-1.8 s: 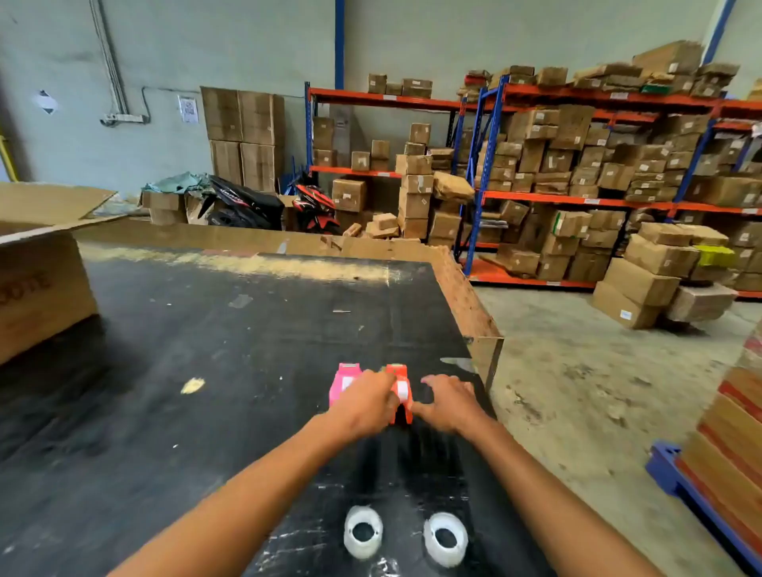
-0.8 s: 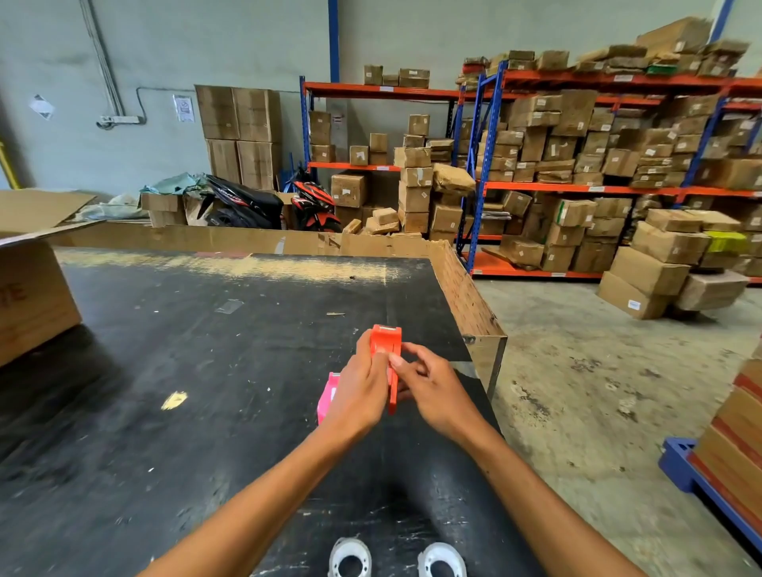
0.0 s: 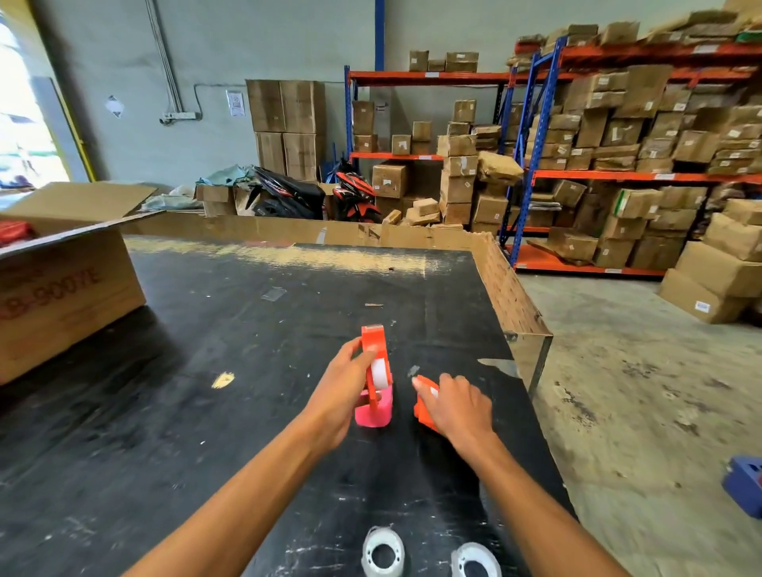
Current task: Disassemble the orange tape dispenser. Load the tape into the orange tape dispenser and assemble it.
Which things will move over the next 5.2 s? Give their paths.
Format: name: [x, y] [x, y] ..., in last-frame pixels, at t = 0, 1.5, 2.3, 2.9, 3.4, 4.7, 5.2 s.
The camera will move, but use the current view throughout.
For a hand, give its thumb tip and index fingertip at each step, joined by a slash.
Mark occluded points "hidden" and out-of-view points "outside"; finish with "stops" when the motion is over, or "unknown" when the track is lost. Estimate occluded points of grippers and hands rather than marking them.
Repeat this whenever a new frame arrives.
orange tape dispenser body: [374, 359] [289, 526] [312, 489] [337, 405] [356, 396] [385, 392] [381, 374]
orange dispenser side cover: [424, 402] [386, 437] [386, 437] [426, 405] [388, 389] [407, 409] [402, 391]
clear tape roll: [475, 563] [404, 509] [346, 488] [353, 410] [364, 403] [391, 405] [386, 388]
thin white tape roll: [380, 374] hidden outside stops
left hand: [378, 350]/[383, 341] [309, 493]/[321, 449] [323, 465]/[341, 428] [340, 387]/[348, 372] [355, 380]/[366, 364] [382, 376]/[390, 357] [377, 359]/[388, 343]
right hand: [419, 378]/[443, 386] [374, 540]/[382, 515] [311, 520]/[328, 481] [416, 404]/[427, 396] [386, 396]/[382, 376] [398, 402]/[396, 383] [398, 379]/[389, 359]

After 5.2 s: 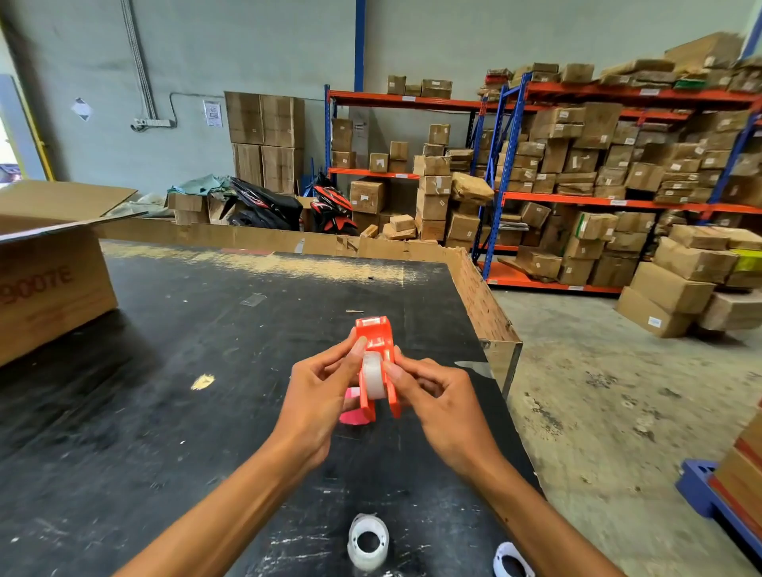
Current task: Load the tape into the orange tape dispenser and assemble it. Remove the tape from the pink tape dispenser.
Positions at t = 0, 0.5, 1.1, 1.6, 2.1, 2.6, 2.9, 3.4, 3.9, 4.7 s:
orange tape dispenser body: [371, 359] [370, 356] [380, 370] [382, 377] [392, 390] [390, 383] [408, 390] [412, 386] [406, 388] [406, 388]
orange dispenser side cover: [391, 375] [387, 372] [398, 382] [399, 386] [408, 400] [405, 389] [422, 397] [424, 401] [421, 393] [421, 393]
clear tape roll: [374, 376] [374, 375] [384, 388] [381, 398] [388, 416] [393, 390] [415, 390] [418, 391] [412, 388] [412, 388]
left hand: [366, 349]/[376, 335] [363, 343]/[364, 322] [378, 353]/[386, 326] [383, 357]/[395, 331] [400, 394]/[400, 346] [398, 362]/[391, 351] [416, 383]/[426, 393] [412, 389]/[433, 392] [381, 374]/[393, 352] [359, 408]/[340, 404]
right hand: [386, 365]/[378, 348] [378, 354]/[373, 337] [389, 336]/[391, 333] [391, 322]/[397, 328] [398, 336]/[405, 346] [425, 338]/[419, 359] [418, 372]/[413, 393] [424, 381]/[424, 403] [417, 345]/[412, 355] [361, 389]/[356, 393]

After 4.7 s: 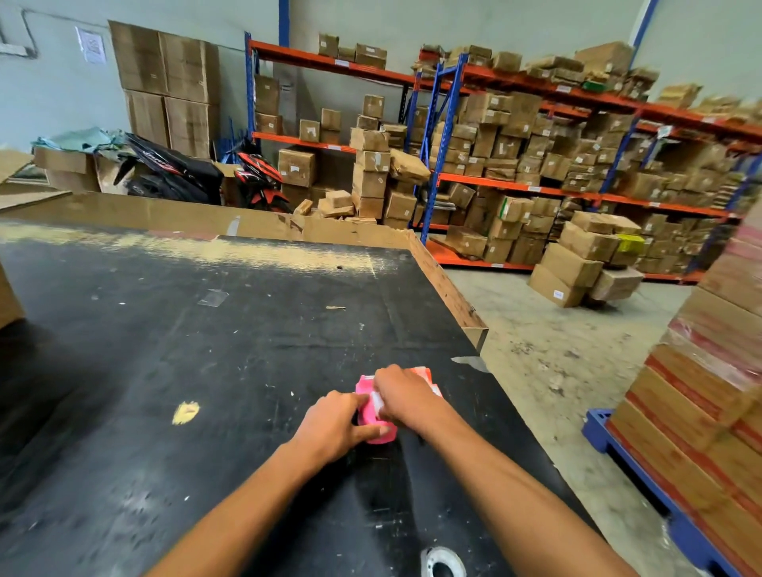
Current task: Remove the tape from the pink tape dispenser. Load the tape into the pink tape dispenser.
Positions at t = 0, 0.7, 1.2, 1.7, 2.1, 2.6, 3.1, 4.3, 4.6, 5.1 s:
clear tape roll: [443, 564] [443, 564] [443, 564] [443, 564] [443, 564] [438, 572] [377, 488] [363, 445] [373, 439] [395, 391]
thin white tape roll: [377, 403] [424, 399] [484, 430] [502, 468] [493, 546] [497, 547] stops
small clear tape spindle: hidden [417, 397] [479, 433] [501, 476] [465, 493] [409, 522] [366, 496] hidden hidden hidden
left hand: [392, 426]/[365, 422] [417, 381]/[421, 401] [485, 429]/[490, 443] [497, 466]/[511, 480] [468, 493]/[466, 489] [415, 523]/[404, 515] [366, 505]/[371, 490] [353, 456]/[377, 441] [365, 449]/[393, 449] [360, 417]/[374, 392]
right hand: [388, 405]/[385, 410] [418, 403]/[415, 392] [482, 444]/[477, 423] [512, 480]/[504, 458] [507, 565]/[490, 535] outside/[435, 534] [384, 503]/[378, 447] [363, 459]/[360, 438] [367, 449]/[362, 448] [395, 384]/[393, 387]

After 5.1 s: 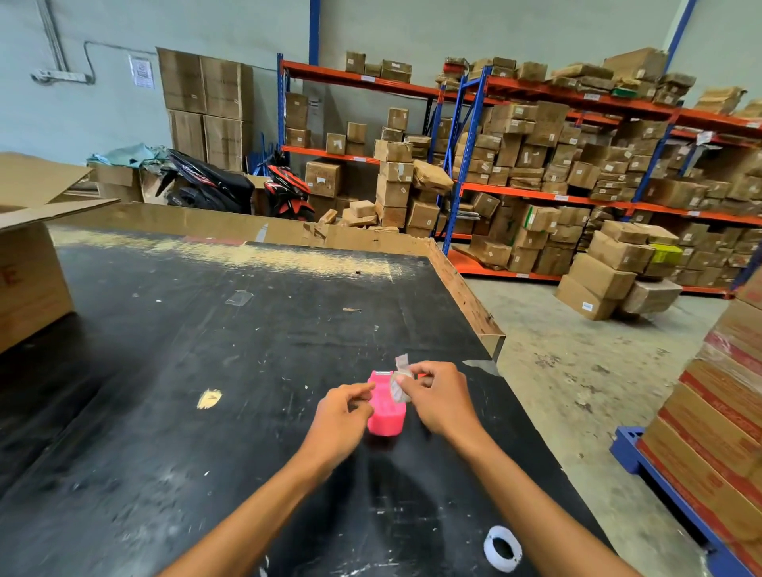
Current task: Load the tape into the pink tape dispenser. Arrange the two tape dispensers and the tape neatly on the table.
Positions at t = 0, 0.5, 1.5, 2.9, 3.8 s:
clear tape roll: [400, 385] [387, 395] stops
left hand: [367, 409]/[381, 386] [378, 403]/[377, 387] [376, 407]/[375, 389] [382, 405]/[380, 389] [531, 575]/[521, 519]
right hand: [400, 378]/[399, 381] [387, 383]/[385, 385] [384, 372]/[388, 375] [384, 361]/[397, 375] outside/[553, 539]

